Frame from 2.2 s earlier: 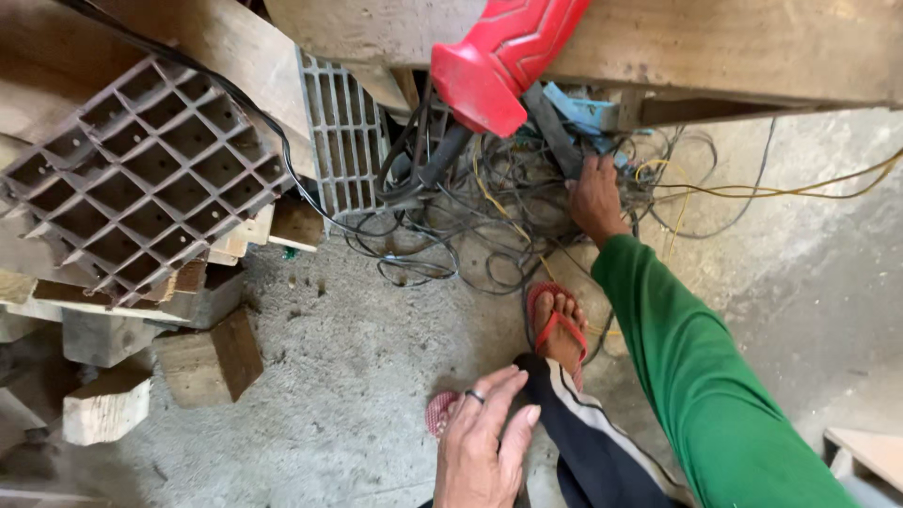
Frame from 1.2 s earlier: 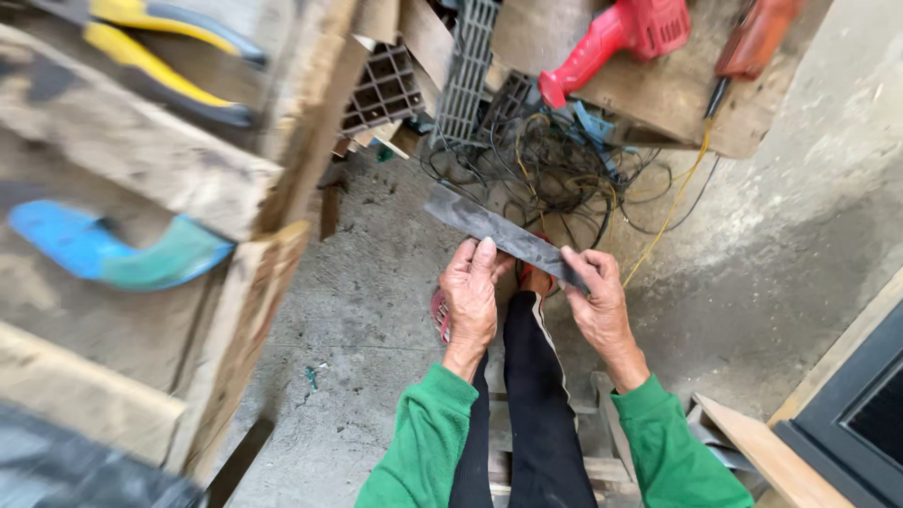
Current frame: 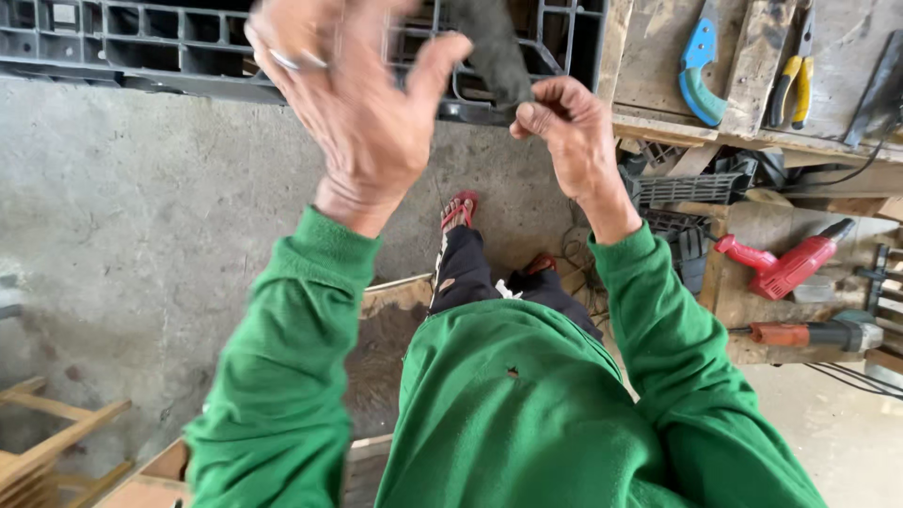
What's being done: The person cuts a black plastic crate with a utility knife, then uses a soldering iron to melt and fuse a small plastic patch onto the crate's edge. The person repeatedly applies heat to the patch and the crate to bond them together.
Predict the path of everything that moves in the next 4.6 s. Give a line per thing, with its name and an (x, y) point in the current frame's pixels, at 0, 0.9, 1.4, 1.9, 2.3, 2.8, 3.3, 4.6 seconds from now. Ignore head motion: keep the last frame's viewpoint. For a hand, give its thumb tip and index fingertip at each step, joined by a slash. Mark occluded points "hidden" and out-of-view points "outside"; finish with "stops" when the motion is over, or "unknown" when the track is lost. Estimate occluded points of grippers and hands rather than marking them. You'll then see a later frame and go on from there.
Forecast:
long dark gray plastic strip: (488, 35) (500, 39) (495, 41) (368, 171) (386, 174) (385, 138) (464, 147) outside
left hand: (467, 69)/(436, 23) (502, 91)/(501, 81) (498, 97)/(497, 88) (437, 150)/(439, 143) (439, 174)/(441, 198) (433, 176)/(429, 127) (452, 152)/(441, 170) (685, 39)/(708, 20)
right hand: (524, 116)/(525, 107) (497, 116)/(501, 101) (508, 126)/(508, 109) (493, 165)/(487, 160) (506, 156)/(503, 166) (509, 158)/(505, 168) (514, 143)/(508, 150) (684, 118)/(682, 110)

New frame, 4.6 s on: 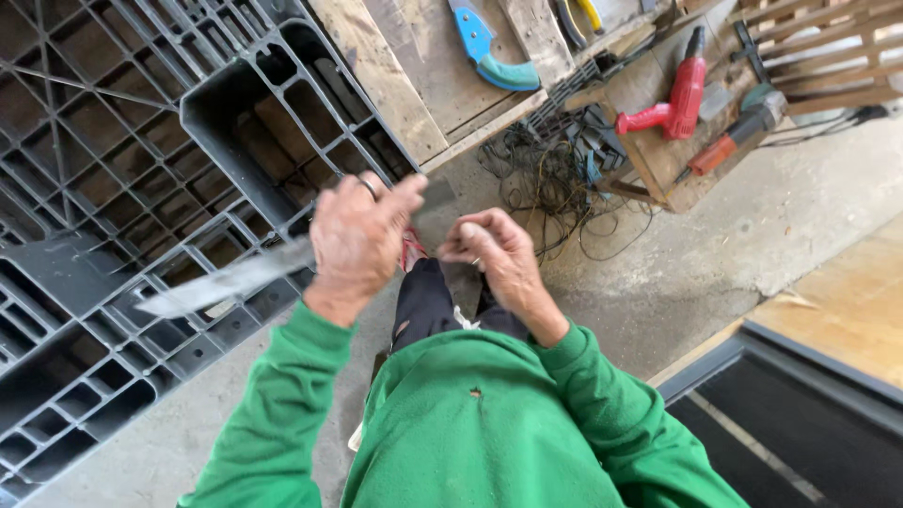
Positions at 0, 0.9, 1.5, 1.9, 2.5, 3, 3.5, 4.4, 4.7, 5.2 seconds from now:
long dark gray plastic strip: (282, 262) (287, 199) (274, 201) (274, 206) (272, 201) (269, 201) (272, 204) (271, 230) (310, 261) (311, 285)
blue-handled saw knife: (478, 42) (521, 199) (476, 199) (448, 166) (432, 143) (437, 157) (426, 147) (510, 167) (482, 89) (461, 160)
left hand: (419, 210)/(423, 186) (406, 153)/(393, 123) (405, 158)/(393, 120) (401, 154)/(392, 121) (399, 148)/(392, 116) (397, 152)/(390, 117) (401, 153)/(393, 117) (406, 181)/(365, 127) (388, 256)/(359, 211) (370, 272)/(337, 257)
right hand: (472, 228)/(467, 220) (543, 235)/(540, 186) (491, 235)/(492, 188) (448, 183)/(449, 142) (440, 175)/(440, 130) (434, 185)/(433, 134) (431, 182)/(433, 131) (533, 219)/(537, 173) (503, 148)/(488, 107) (455, 233)/(457, 238)

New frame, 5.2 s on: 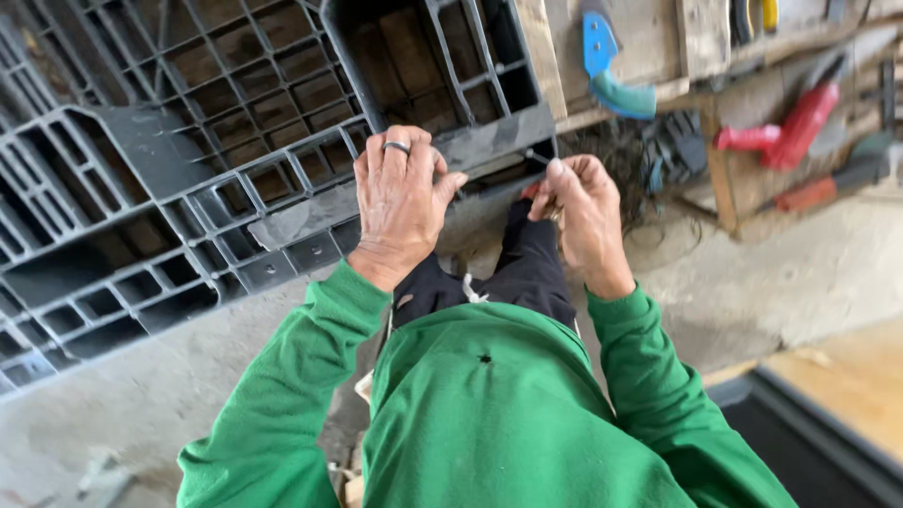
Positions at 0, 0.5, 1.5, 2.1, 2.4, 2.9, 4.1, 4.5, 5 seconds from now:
long dark gray plastic strip: (401, 175) (392, 176) (348, 275) (344, 263) (339, 265) (329, 275) (327, 275) (330, 270) (334, 265)
blue-handled saw knife: (601, 56) (601, 56) (601, 56) (601, 56) (601, 56) (601, 56) (494, 310) (487, 300) (474, 286)
left hand: (465, 182)/(439, 152) (407, 194)/(397, 171) (411, 302)/(398, 280) (407, 234)/(408, 219) (405, 238)/(407, 222) (403, 240)/(408, 229) (405, 234)/(406, 227) stops
right hand: (560, 170)/(556, 178) (510, 213)/(501, 206) (460, 214)/(460, 219) (460, 216)/(459, 216) (456, 217)/(452, 217) (445, 216)/(441, 215) (500, 338)/(519, 312) (488, 326)/(504, 300) (478, 315)/(494, 289)

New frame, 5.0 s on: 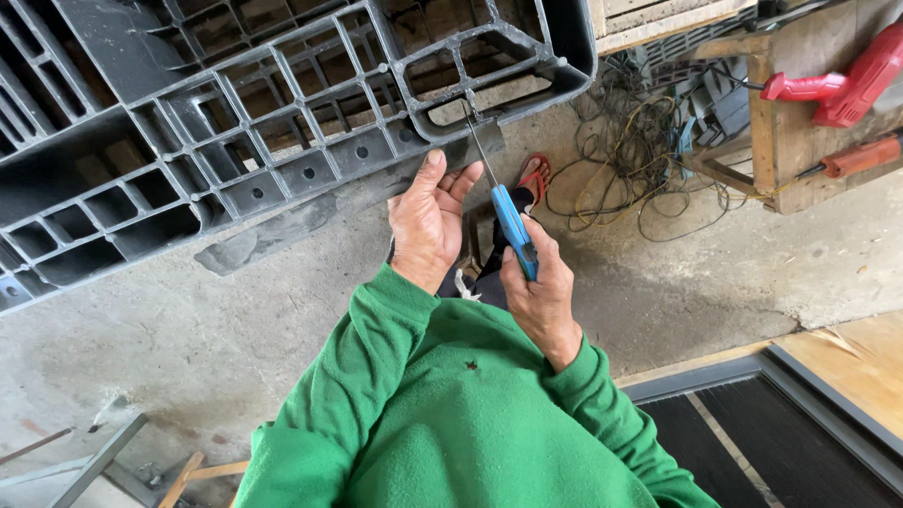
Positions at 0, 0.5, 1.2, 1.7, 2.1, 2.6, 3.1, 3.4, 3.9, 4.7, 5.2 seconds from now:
long dark gray plastic strip: (350, 199) (354, 206) (331, 216) outside outside outside outside outside outside outside outside
blue-handled saw knife: (511, 222) (518, 242) (678, 225) outside outside outside outside outside outside outside outside
left hand: (434, 161)/(437, 151) (439, 155)/(435, 144) (461, 160)/(465, 146) outside/(551, 33) outside outside outside outside outside outside outside
right hand: (512, 259)/(532, 227) (514, 246)/(532, 209) (649, 268)/(682, 218) outside outside (678, 66)/(693, 29) (649, 76)/(667, 25) (652, 10)/outside outside outside outside

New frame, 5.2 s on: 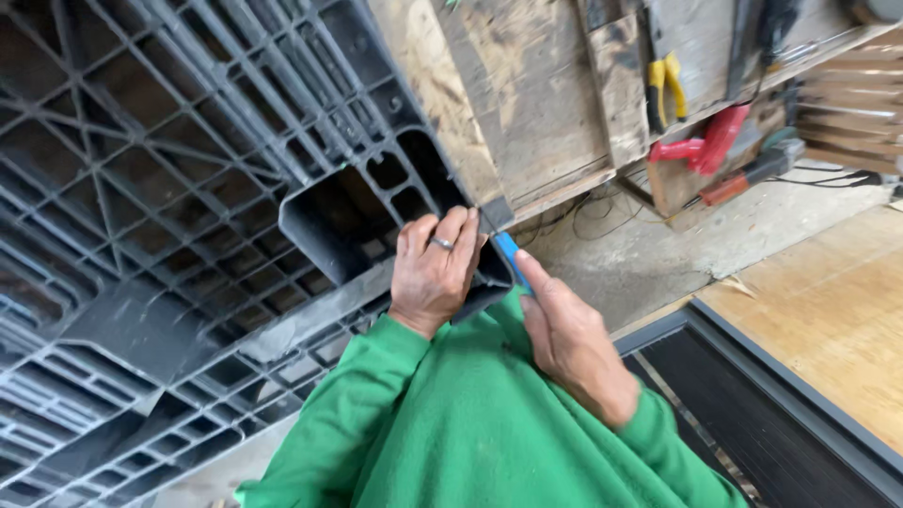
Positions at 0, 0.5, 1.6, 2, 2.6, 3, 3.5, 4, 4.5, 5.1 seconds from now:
long dark gray plastic strip: (370, 286) (365, 300) (365, 297) (368, 290) (365, 281) (348, 293) (322, 313) (304, 316) (425, 292) outside
blue-handled saw knife: (509, 254) (514, 272) (522, 271) (521, 268) (532, 268) (520, 260) (555, 280) (608, 253) (740, 183) outside
left hand: (480, 239)/(474, 211) (480, 249)/(473, 217) (480, 252)/(476, 219) (479, 248)/(474, 216) (479, 247)/(476, 216) (496, 203)/(483, 184) (500, 194)/(472, 198) (493, 199)/(490, 192) (597, 188)/(599, 179) (753, 146)/(750, 135)
right hand: (527, 308)/(526, 260) (523, 299)/(519, 254) (525, 303)/(520, 255) (521, 317)/(519, 272) (540, 319)/(532, 275) (526, 320)/(517, 274) (550, 343)/(541, 284) (597, 296)/(594, 254) (640, 232)/(663, 185) (766, 157)/(795, 112)

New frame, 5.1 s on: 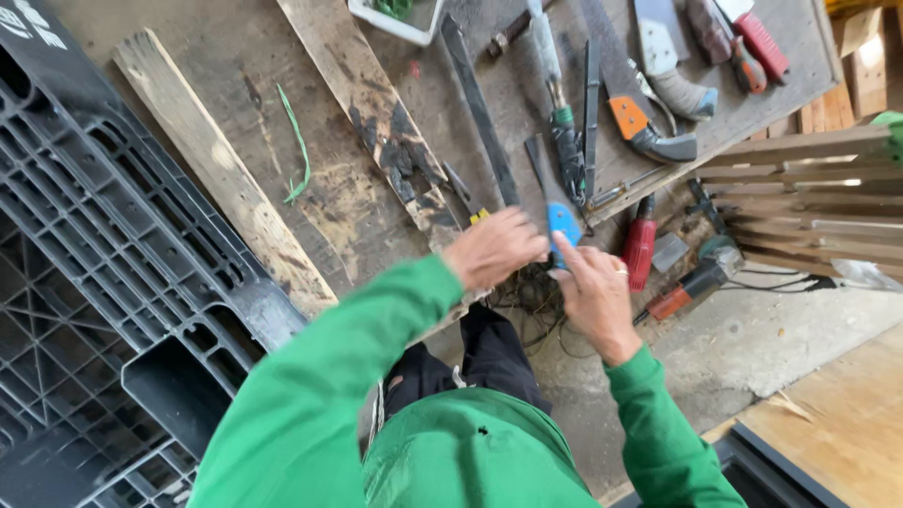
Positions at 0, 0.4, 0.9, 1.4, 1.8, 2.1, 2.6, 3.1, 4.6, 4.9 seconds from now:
long dark gray plastic strip: (480, 120) (459, 75) stops
blue-handled saw knife: (562, 229) (381, 197) stops
large black plastic crate: (99, 282) (99, 282) (99, 282) (99, 282) (168, 279) (110, 327) (75, 273) (74, 281) (11, 324) (30, 331)
green-handled soldering iron with flat blade: (559, 110) (559, 110) (584, 19) (525, 176) (441, 237) (435, 247) (319, 333) (309, 309) (432, 319) (399, 331)
left hand: (533, 261)/(529, 252) (406, 372)/(423, 374) outside outside (176, 494)/(212, 489) (166, 495)/(204, 502) (151, 458)/(157, 459) (58, 374)/(61, 380) (180, 451)/(186, 451) (175, 432)/(177, 440)
right hand: (556, 270)/(557, 231) (526, 180)/(535, 151) (558, 76)/(575, 82) (487, 248)/(494, 252) (383, 314)/(387, 292) (363, 323)/(374, 307) (274, 396)/(288, 373) (273, 381)/(284, 366) (385, 373)/(398, 362) (348, 407)/(358, 400)

